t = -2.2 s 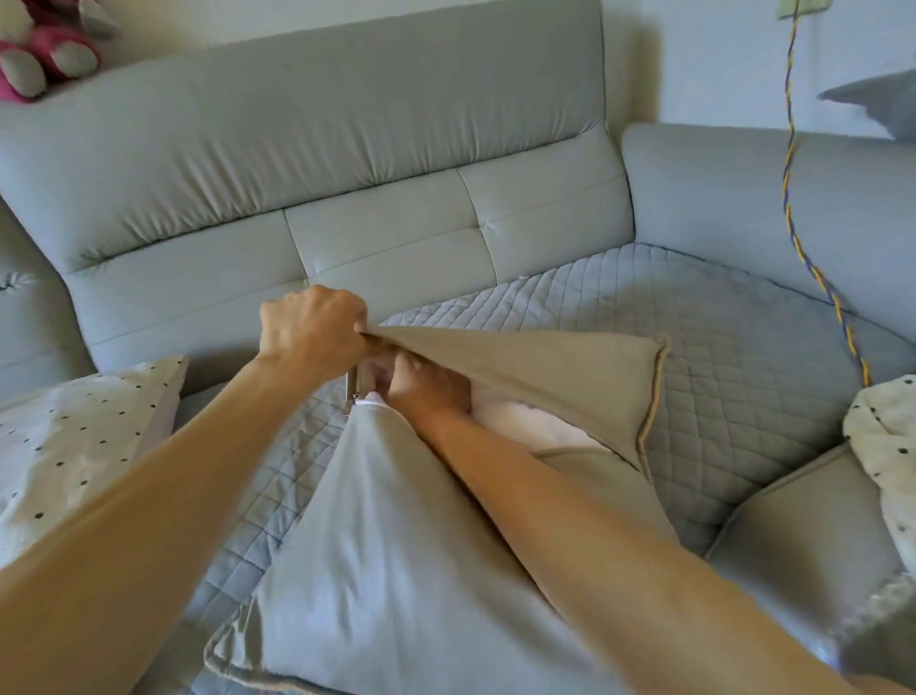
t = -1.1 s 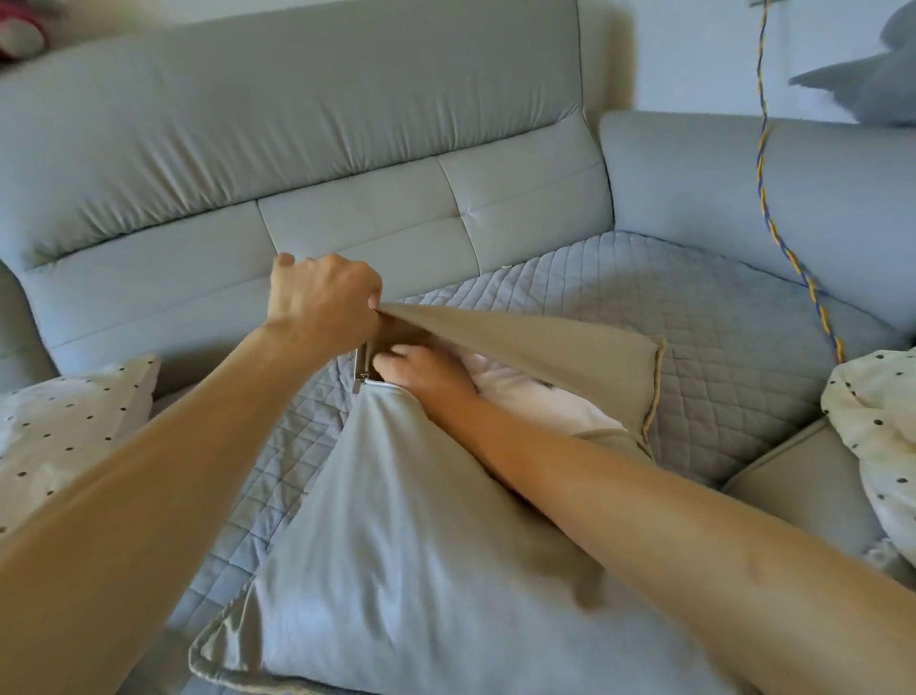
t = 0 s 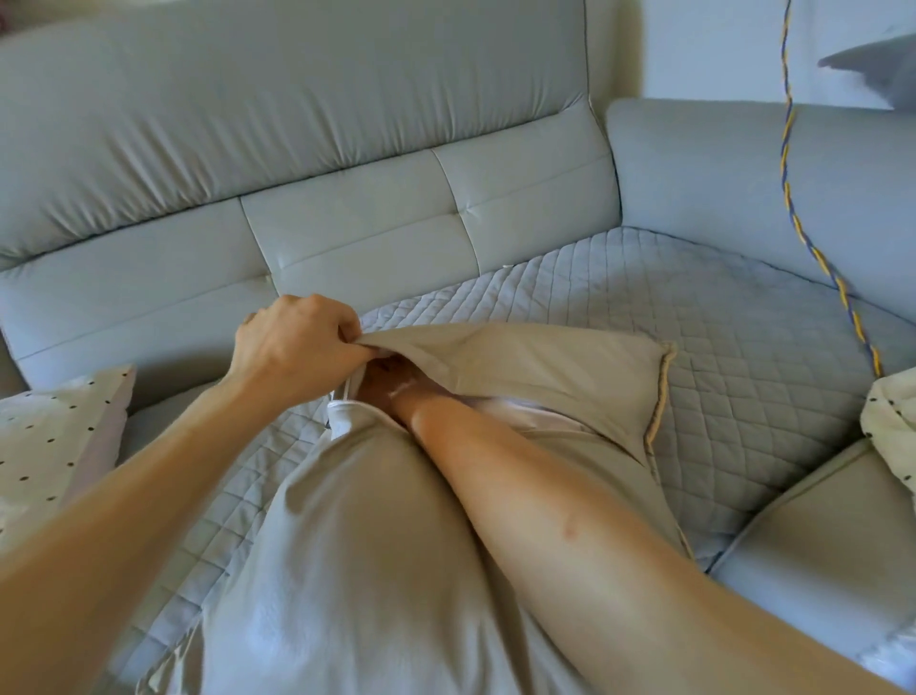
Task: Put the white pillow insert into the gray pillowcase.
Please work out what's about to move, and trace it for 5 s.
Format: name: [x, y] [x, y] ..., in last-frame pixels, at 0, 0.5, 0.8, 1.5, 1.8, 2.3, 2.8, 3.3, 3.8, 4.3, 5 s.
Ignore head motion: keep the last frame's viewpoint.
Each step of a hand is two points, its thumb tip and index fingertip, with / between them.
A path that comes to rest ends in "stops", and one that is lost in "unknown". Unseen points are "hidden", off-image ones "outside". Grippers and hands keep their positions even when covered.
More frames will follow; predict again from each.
gray zippered pillowcase: [437, 509] [481, 541] [502, 657] [483, 530] [447, 568] [443, 589] [450, 655] [458, 626] [454, 618] [398, 413] [413, 437]
white pillow insert: [515, 414] [405, 462] [560, 577] [550, 600] [431, 502] [436, 464] [450, 532] [452, 520] [384, 447] [340, 300] [372, 327]
left hand: [381, 331]/[355, 345] [373, 373]/[372, 367] [424, 507]/[446, 453] [385, 374]/[362, 390] [246, 426]/[249, 458] [430, 500]/[378, 387] [420, 564]/[371, 483] [430, 564]/[382, 574] [323, 606]/[290, 581] [271, 459]/[258, 512] [316, 549]/[311, 539]
right hand: [354, 391]/[364, 368] [392, 422]/[406, 451] [551, 437]/[524, 464] [443, 453]/[464, 366] [512, 432]/[557, 338] [453, 465]/[437, 403] [536, 523]/[517, 494] [517, 559]/[593, 557] [503, 439]/[575, 471] [489, 381]/[533, 351] [549, 488]/[544, 455]

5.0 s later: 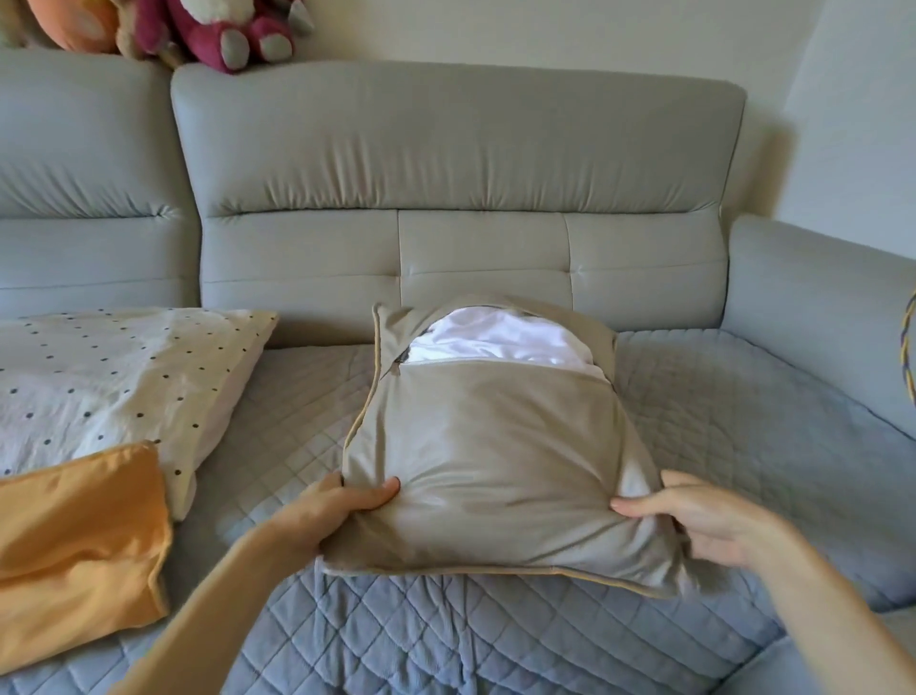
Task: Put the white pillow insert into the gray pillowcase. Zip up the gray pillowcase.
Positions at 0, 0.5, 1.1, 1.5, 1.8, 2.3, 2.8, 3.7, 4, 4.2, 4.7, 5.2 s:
gray zippered pillowcase: [501, 437] [501, 424] [499, 452] [539, 490] [524, 497] [517, 522] [510, 532] [544, 512] [538, 511] [540, 499] [549, 501] [541, 499]
white pillow insert: [498, 340] [493, 316] [497, 369] [502, 368] [485, 443] [500, 494] [537, 464] [557, 441] [547, 483] [541, 429] [553, 430] [560, 447]
left hand: [412, 490]/[391, 489] [504, 346]/[494, 338] [517, 393]/[486, 411] [544, 403]/[526, 387] [510, 336]/[516, 320] [551, 407]/[541, 385] [535, 490]/[542, 412] [543, 428]/[540, 376] [544, 443]/[538, 429] [542, 426]/[532, 414] [546, 495]/[541, 490] [553, 427]/[563, 410]
right hand: [604, 520]/[602, 495] [522, 351]/[513, 322] [531, 403]/[525, 404] [562, 362]/[537, 365] [588, 353]/[575, 351] [547, 440]/[562, 399] [545, 481]/[551, 418] [567, 405]/[555, 345] [554, 464]/[542, 459] [527, 452]/[523, 426] [591, 513]/[557, 486] [585, 514]/[554, 498]

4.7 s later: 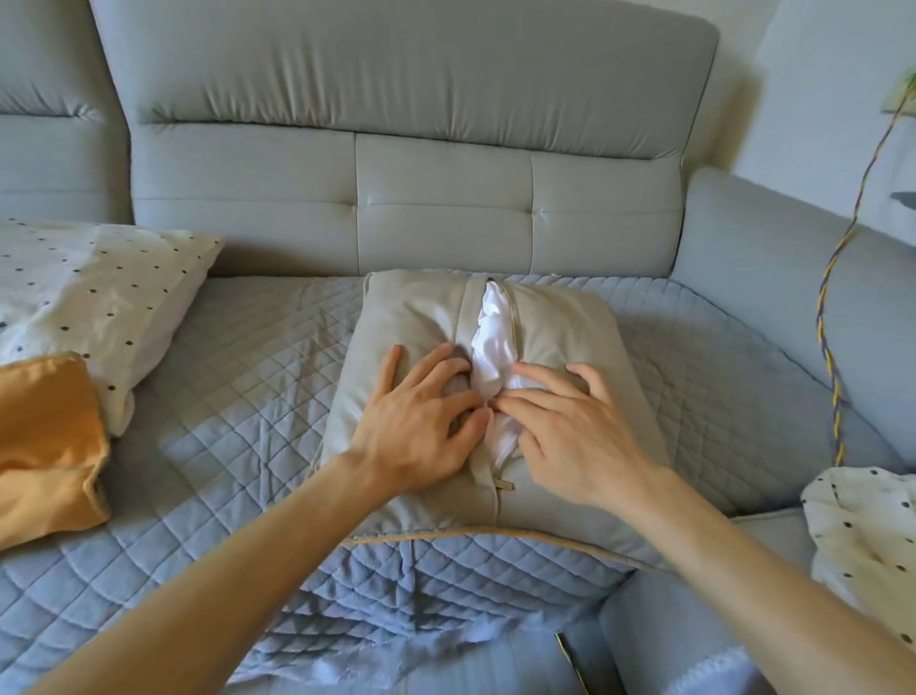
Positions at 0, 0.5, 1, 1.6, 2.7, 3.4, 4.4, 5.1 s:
gray zippered pillowcase: [487, 416] [481, 417] [481, 414] [467, 400] [389, 442] [385, 440] [351, 438] [373, 432]
white pillow insert: [494, 351] [501, 369] [492, 380] [501, 348] [514, 409] [532, 417] [502, 375] [494, 345]
left hand: [483, 409]/[481, 408] [496, 351]/[508, 338] [475, 328]/[489, 294] [506, 456]/[466, 454] [331, 354]/[349, 335] [370, 297]/[373, 319] [341, 314]/[342, 329] [337, 246]/[330, 267]
right hand: [523, 424]/[496, 404] [518, 426]/[492, 415] [495, 499]/[514, 475] [517, 433]/[518, 447] [381, 354]/[391, 349] [381, 390]/[414, 408] [345, 328]/[364, 327] [416, 279]/[419, 297]

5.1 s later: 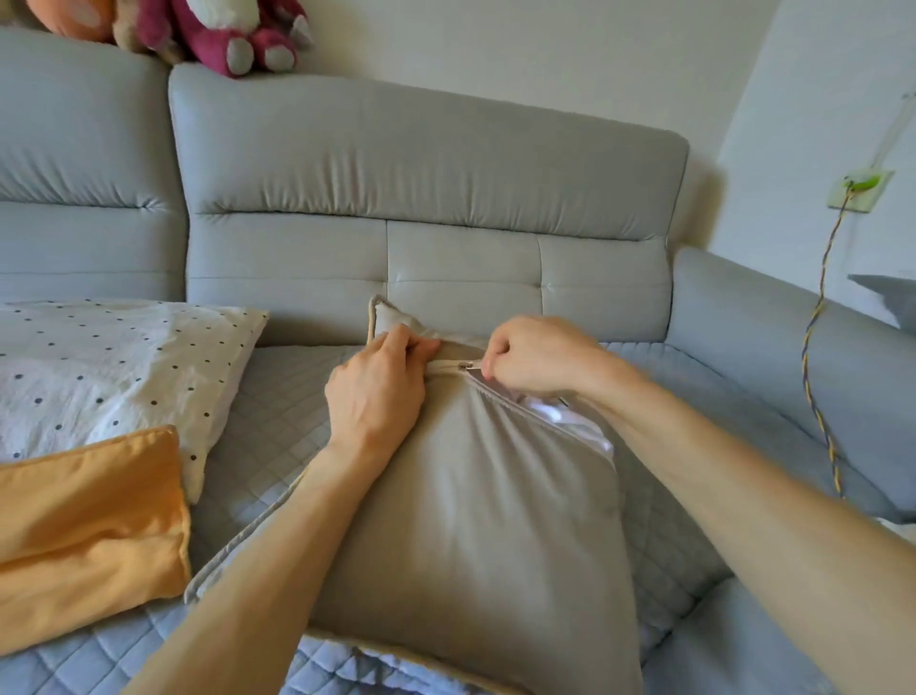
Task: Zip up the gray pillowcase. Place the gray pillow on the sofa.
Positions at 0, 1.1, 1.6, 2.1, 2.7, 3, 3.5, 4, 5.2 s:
gray zippered pillowcase: [458, 494] [463, 487] [481, 476] [482, 480] [477, 481] [480, 485] [483, 481] [481, 478] [476, 495]
left hand: [426, 336]/[414, 352] [476, 387]/[488, 381] [464, 371]/[465, 370] [522, 386]/[527, 382] [517, 386]/[522, 383] [531, 384]/[537, 379] [513, 386]/[519, 378] [471, 378]/[472, 380] [490, 463]/[491, 408]
right hand: [495, 364]/[490, 376] [505, 402]/[506, 406] [544, 379]/[557, 390] [541, 413]/[533, 417] [523, 411]/[516, 417] [527, 422]/[519, 427] [530, 394]/[529, 403] [552, 381]/[559, 396] [526, 398]/[517, 366]

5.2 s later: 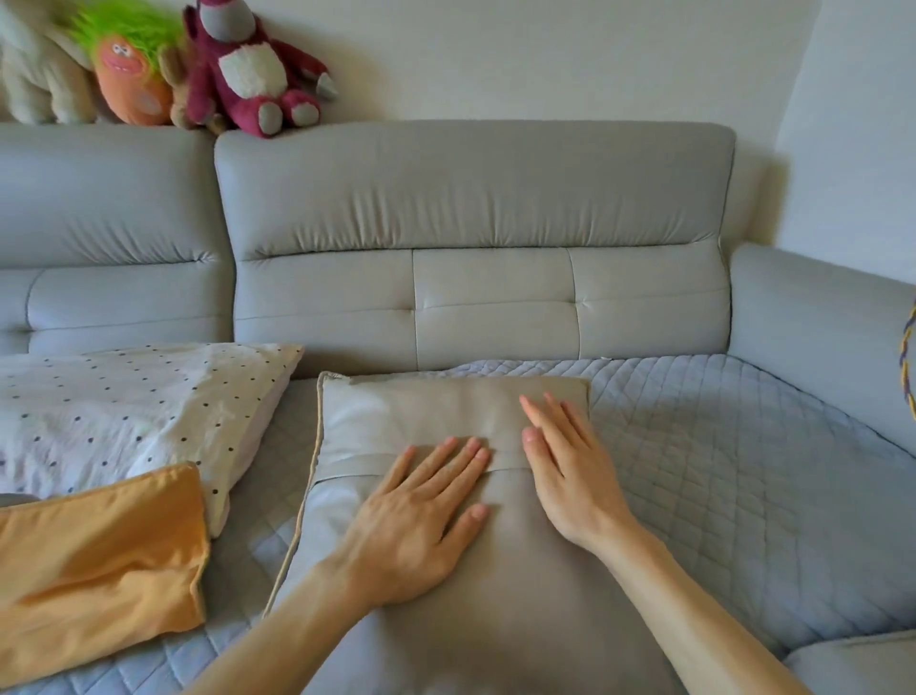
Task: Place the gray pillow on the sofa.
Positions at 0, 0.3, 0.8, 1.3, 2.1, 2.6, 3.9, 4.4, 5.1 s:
gray zippered pillowcase: [472, 537] [451, 542] [466, 544] [491, 552] [525, 466] [525, 480] [536, 510] [526, 522] [533, 544]
left hand: [482, 503]/[488, 441] [483, 519]/[484, 456] [444, 505]/[422, 420] [411, 387]/[403, 431] [519, 385]/[506, 276] [526, 389]/[483, 367] [576, 386]/[529, 383] [515, 463]/[512, 425] [541, 482]/[529, 440]
right hand: [529, 429]/[522, 393] [506, 463]/[516, 418] [530, 416]/[551, 413] [555, 441]/[570, 429] [519, 338]/[523, 324] [586, 459]/[580, 379] [578, 374]/[597, 387] [538, 451]/[535, 423] [552, 470]/[554, 437]

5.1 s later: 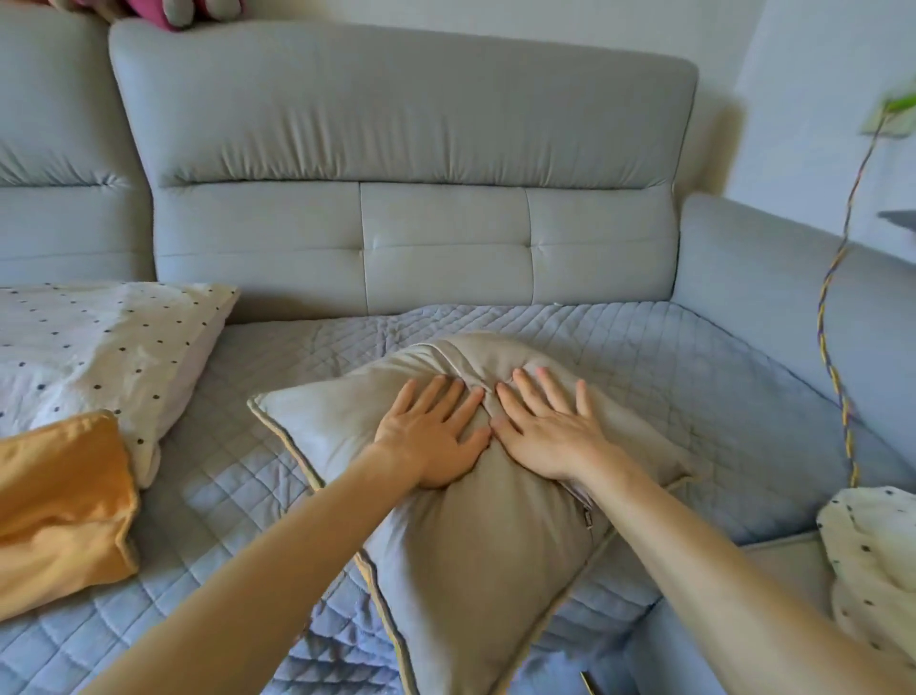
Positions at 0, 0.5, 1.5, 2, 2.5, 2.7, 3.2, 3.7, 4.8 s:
gray zippered pillowcase: [479, 480] [469, 503] [472, 470] [477, 479] [445, 470] [444, 478] [445, 473] [450, 487] [459, 446]
left hand: [487, 421]/[478, 382] outside/[445, 570] [426, 618]/[465, 508] [418, 387]/[349, 381] [428, 357]/[429, 349] [428, 387]/[431, 394] [433, 385]/[428, 398] [436, 396]/[438, 380] [379, 350]/[307, 342]
right hand: [499, 410]/[502, 379] [548, 559]/[519, 504] [474, 630]/[464, 581] [576, 464]/[651, 467] [455, 355]/[451, 356] [450, 384]/[453, 400] [451, 382]/[454, 396] [461, 397]/[460, 372] [526, 364]/[591, 337]

